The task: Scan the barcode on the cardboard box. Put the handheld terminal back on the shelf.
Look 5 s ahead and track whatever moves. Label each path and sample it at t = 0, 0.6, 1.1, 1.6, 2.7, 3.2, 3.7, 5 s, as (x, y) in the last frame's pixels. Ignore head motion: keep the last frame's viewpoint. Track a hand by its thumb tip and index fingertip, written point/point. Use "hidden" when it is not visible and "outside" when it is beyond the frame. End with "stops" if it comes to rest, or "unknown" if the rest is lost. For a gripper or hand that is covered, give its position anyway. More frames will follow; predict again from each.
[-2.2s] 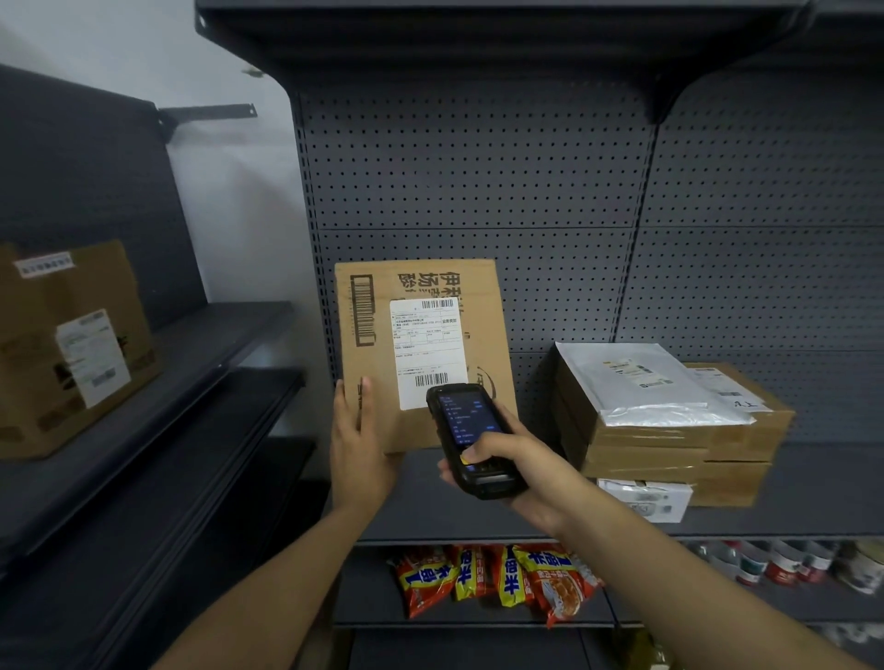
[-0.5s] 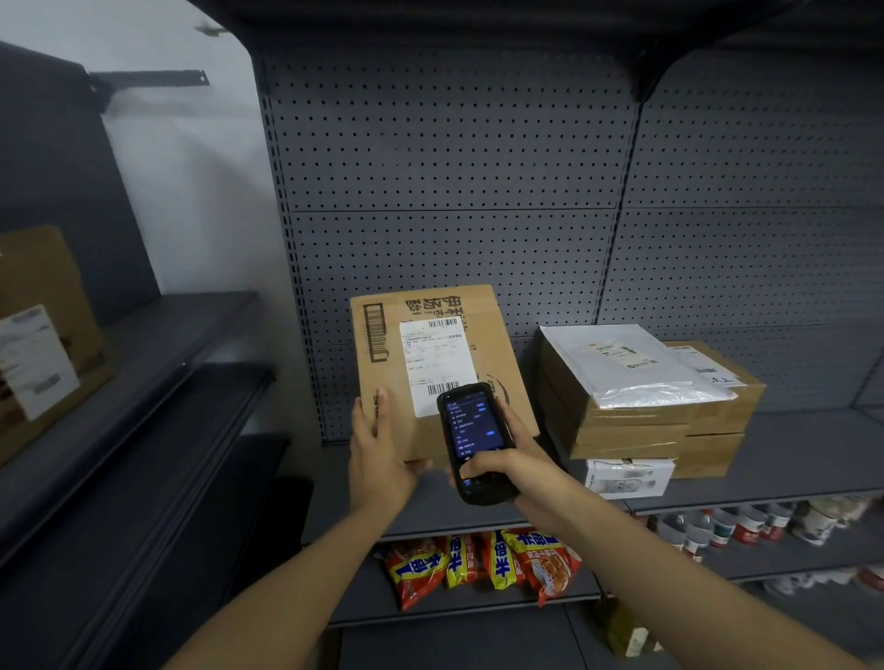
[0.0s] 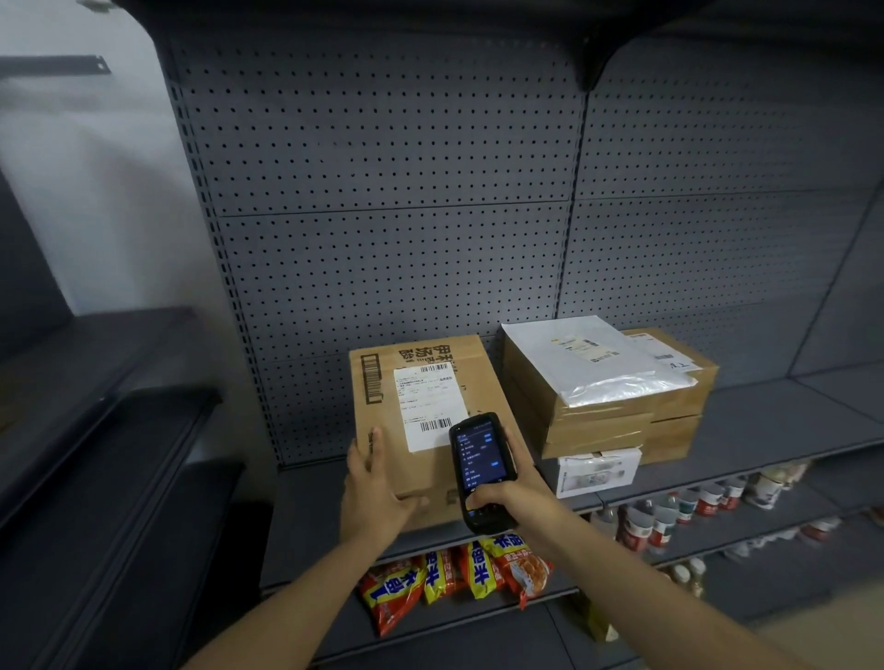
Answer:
brown cardboard box with shipping label: (428, 428) (482, 423) (478, 423) (474, 420) (471, 424) (471, 424) (487, 428) hidden
black handheld barcode terminal: (485, 471) (516, 440) (512, 436) (510, 436) (507, 431) (526, 437) (691, 489) outside
left hand: (433, 494)/(371, 422) (474, 477)/(426, 416) (475, 470)/(428, 418) (474, 469)/(430, 420) (471, 468)/(431, 421) (479, 435)/(472, 421) (632, 484)/(620, 470) outside
right hand: (465, 510)/(489, 429) (508, 466)/(516, 410) (506, 458)/(518, 410) (503, 456)/(516, 412) (495, 452)/(516, 408) (514, 459)/(537, 411) (676, 508)/(691, 454) outside

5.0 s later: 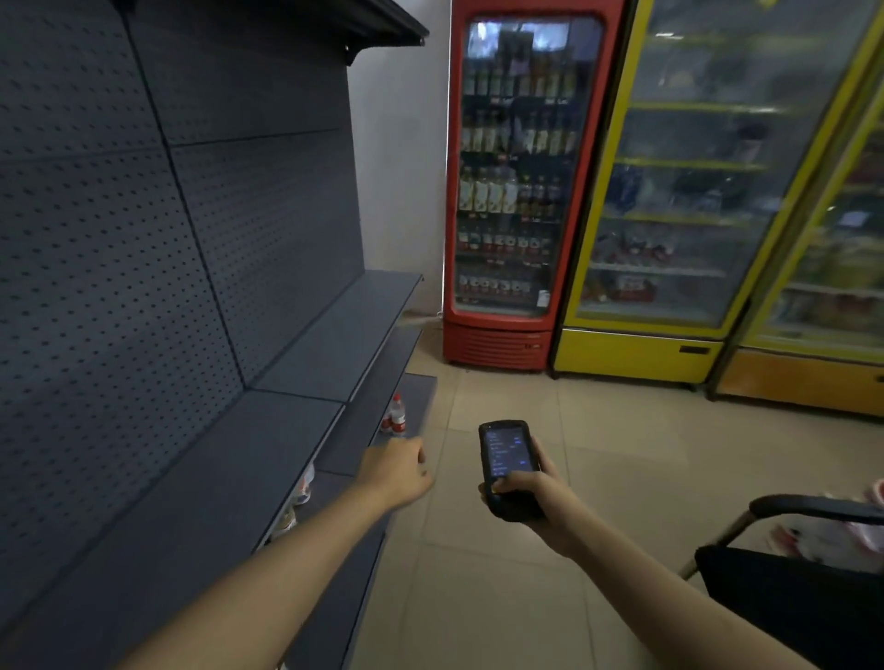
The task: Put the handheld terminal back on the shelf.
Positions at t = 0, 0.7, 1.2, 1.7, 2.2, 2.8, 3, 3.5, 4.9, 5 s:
black handheld barcode terminal: (511, 470) (501, 322) (493, 271) (492, 250) (451, 240) (410, 251) (404, 253) (393, 263) (397, 272) (397, 272)
left hand: (432, 464)/(423, 457) (450, 330)/(444, 329) (452, 279)/(447, 280) (461, 254)/(456, 257) (422, 250)/(416, 252) (392, 259)/(384, 264) (389, 261)/(382, 267) (386, 270)/(379, 274) (392, 281)/(385, 286) (393, 281)/(385, 286)
right hand: (495, 496)/(500, 439) (491, 333)/(494, 313) (486, 278)/(488, 267) (487, 254)/(487, 252) (452, 243)/(446, 240) (413, 254)/(411, 255) (408, 252)/(405, 261) (396, 262)/(389, 268) (404, 272)/(408, 274) (404, 272)/(407, 273)

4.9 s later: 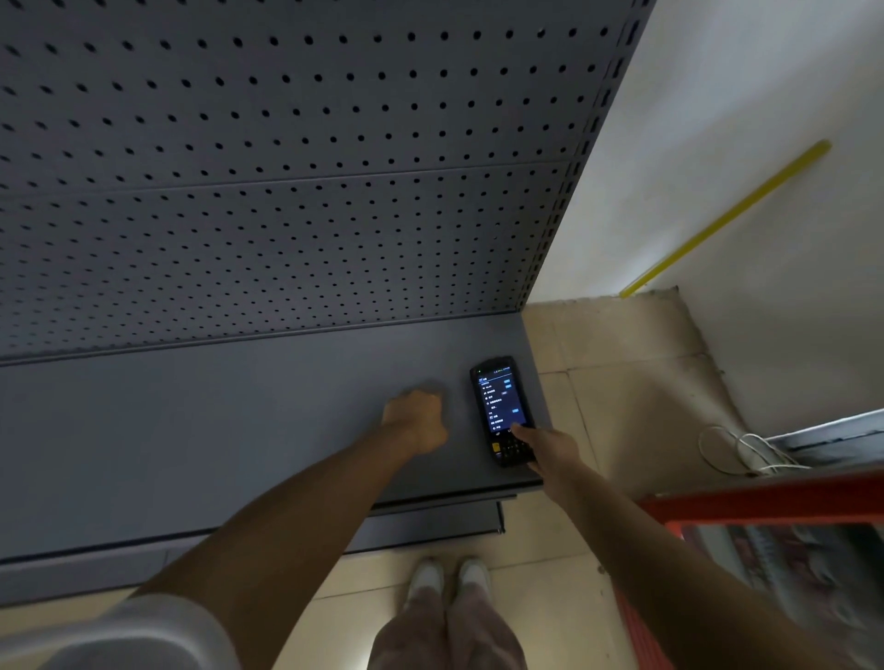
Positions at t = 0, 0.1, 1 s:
right hand: (511, 430)/(517, 446) (515, 428)/(522, 440) (487, 431)/(537, 413)

